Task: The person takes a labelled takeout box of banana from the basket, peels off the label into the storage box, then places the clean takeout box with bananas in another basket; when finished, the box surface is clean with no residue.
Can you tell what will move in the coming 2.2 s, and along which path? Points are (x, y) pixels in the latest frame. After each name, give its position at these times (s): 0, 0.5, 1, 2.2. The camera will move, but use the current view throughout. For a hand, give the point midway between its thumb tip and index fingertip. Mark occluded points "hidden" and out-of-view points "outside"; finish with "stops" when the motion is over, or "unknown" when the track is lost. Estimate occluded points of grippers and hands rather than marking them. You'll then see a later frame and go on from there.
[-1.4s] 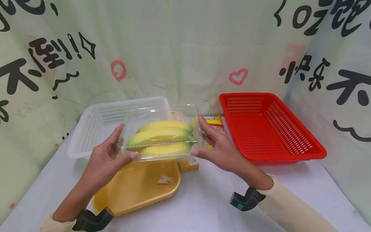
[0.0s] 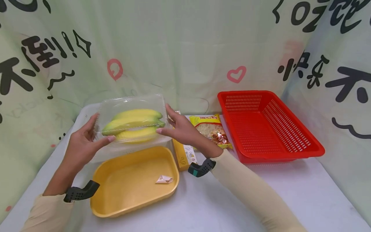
left hand: (112, 125) (111, 125) (112, 125) (118, 132)
right hand: (168, 117) (163, 116) (162, 120) (162, 124)

